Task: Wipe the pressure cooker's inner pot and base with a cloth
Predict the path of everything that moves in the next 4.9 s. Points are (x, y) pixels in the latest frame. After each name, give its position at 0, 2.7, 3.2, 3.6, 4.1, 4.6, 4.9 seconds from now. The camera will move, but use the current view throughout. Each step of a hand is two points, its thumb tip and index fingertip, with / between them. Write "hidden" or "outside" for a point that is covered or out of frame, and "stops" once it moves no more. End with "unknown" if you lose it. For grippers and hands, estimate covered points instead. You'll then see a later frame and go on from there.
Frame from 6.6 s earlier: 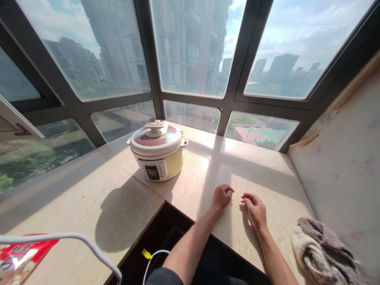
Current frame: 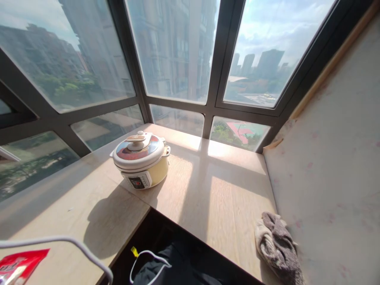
cream and yellow pressure cooker body: (141, 169) (146, 178) (183, 187) (195, 192) stops
round pressure cooker lid with handle: (138, 148) (143, 155) (184, 163) (198, 169) stops

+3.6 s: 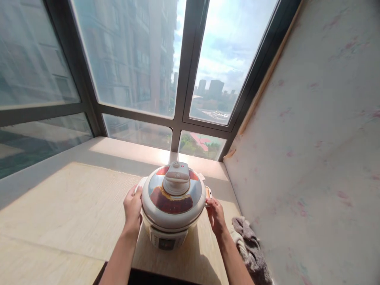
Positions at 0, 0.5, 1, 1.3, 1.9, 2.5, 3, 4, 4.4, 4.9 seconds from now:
left hand: (141, 186)/(142, 183) (139, 188)/(141, 184) (139, 188)/(141, 183) (139, 187)/(140, 184) (140, 187)/(140, 184) (140, 187)/(139, 185) (140, 188)/(139, 185) (141, 188)/(140, 187) (141, 183)/(140, 178) (147, 177)/(148, 178)
right hand: (206, 198)/(205, 202) (208, 198)/(203, 193) (209, 197)/(203, 193) (213, 200)/(215, 195) (186, 184)/(184, 172) (165, 188)/(165, 172) (164, 185)/(166, 174) stops

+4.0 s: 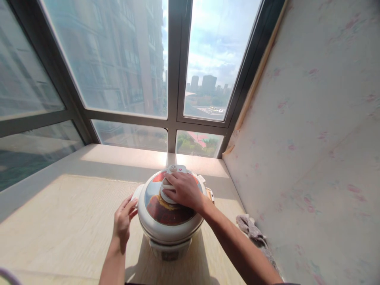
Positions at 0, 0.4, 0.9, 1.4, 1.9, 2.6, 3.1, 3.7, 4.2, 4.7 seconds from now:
round pressure cooker lid with handle: (172, 200) (170, 200) (170, 200) (171, 201) (171, 198) (170, 199) (170, 199) (170, 200) (170, 200) (174, 189)
left hand: (137, 199)/(136, 197) (136, 193)/(135, 187) (143, 186)/(144, 186) (141, 187)/(143, 189) stops
right hand: (163, 191)/(165, 180) (165, 192)/(165, 181) (164, 194)/(164, 181) (161, 198)/(163, 183) (162, 193)/(171, 181) (162, 192)/(171, 180) (162, 191)/(172, 180) (162, 188)/(172, 181) (163, 185)/(172, 177) (174, 170)/(179, 170)

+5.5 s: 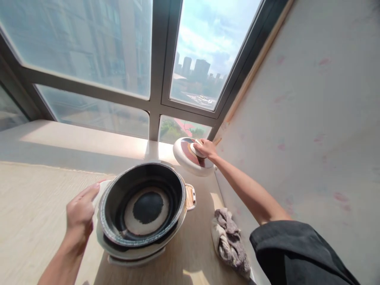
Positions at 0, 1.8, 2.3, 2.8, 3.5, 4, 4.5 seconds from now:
cream and yellow pressure cooker body: hidden (140, 216) (140, 216) (140, 216) (144, 215) (130, 229) (101, 230)
round pressure cooker lid with handle: (194, 156) (198, 177) stops
right hand: (195, 144)/(197, 145) (196, 170)/(200, 167) (196, 171)/(199, 168) (195, 171)/(198, 168) (192, 188)/(188, 178) (177, 197)/(179, 186) (153, 200)/(156, 190)

